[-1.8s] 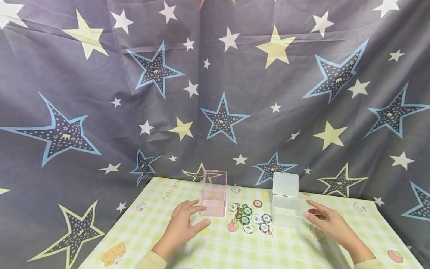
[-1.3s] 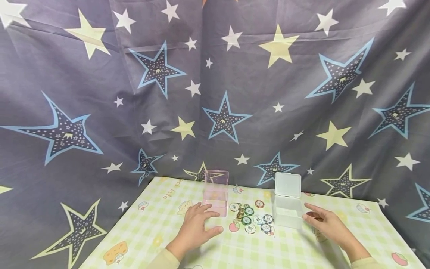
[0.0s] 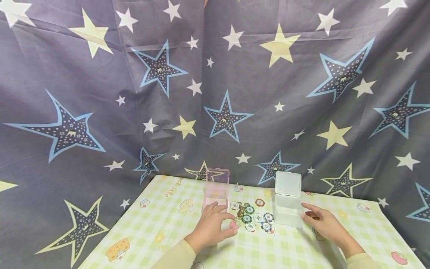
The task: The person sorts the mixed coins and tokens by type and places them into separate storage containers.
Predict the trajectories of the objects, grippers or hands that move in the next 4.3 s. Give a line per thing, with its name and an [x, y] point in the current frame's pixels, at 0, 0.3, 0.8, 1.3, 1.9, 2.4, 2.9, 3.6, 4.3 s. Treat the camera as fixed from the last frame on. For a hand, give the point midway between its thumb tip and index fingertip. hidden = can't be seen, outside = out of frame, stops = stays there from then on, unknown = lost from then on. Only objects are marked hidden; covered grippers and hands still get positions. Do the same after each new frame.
green poker chip: [247, 219] [247, 219] [247, 219] [247, 219] [247, 218] [247, 218] [247, 219] [247, 218] [256, 208]
left hand: [230, 223] [236, 222] [241, 218] [242, 217] [242, 217] [243, 217] [242, 219] [241, 219] [251, 209]

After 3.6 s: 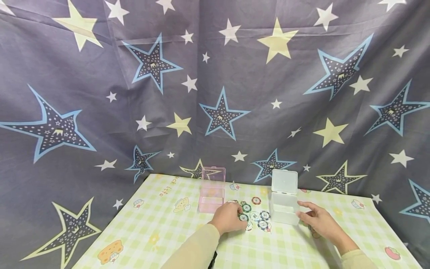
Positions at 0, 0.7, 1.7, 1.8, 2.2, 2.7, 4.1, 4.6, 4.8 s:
green poker chip: [244, 217] [253, 207] [272, 208] [272, 208] [272, 208] [275, 207] [281, 210] stops
left hand: [237, 218] [248, 208] [266, 208] [266, 208] [267, 208] [270, 205] [244, 219] [238, 224] [242, 223]

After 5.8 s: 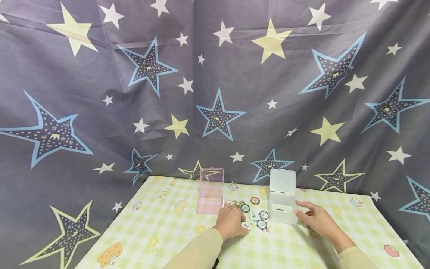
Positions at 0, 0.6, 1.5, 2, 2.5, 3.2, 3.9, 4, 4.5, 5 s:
white poker chip: [247, 226] [247, 225] [249, 224] [249, 223] [260, 201] [272, 204] [273, 206] [273, 206] hidden hidden
left hand: [241, 226] [240, 226] [245, 224] [245, 223] [256, 202] [269, 204] [270, 206] [270, 205] [269, 205] [249, 210]

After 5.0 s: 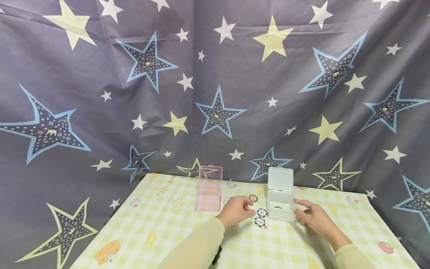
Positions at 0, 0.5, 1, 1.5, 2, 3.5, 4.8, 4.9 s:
green poker chip: [244, 206] [244, 206] [244, 206] [244, 206] [245, 207] [244, 223] [247, 221] [247, 221]
left hand: [247, 208] [233, 218] [233, 217] [239, 205] [239, 205] [237, 223] [242, 222] [242, 221]

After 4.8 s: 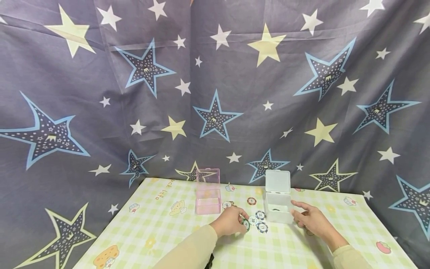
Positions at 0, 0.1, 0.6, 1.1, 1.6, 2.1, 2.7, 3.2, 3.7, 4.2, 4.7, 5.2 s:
green poker chip: [245, 223] [246, 223] [254, 206] [266, 200] [269, 202] [270, 203] hidden hidden hidden hidden hidden hidden
left hand: [241, 224] [241, 223] [249, 206] [260, 199] [264, 201] [265, 202] [263, 204] [249, 217] stops

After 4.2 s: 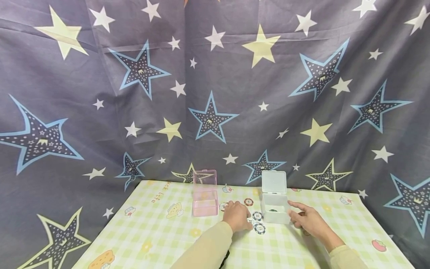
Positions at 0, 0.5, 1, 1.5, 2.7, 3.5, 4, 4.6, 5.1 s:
white poker chip: [251, 220] [252, 221] [253, 221] [253, 219] [253, 206] [265, 206] [266, 208] [265, 206] hidden
left hand: [245, 221] [245, 220] [247, 220] [248, 219] [248, 206] [259, 204] stops

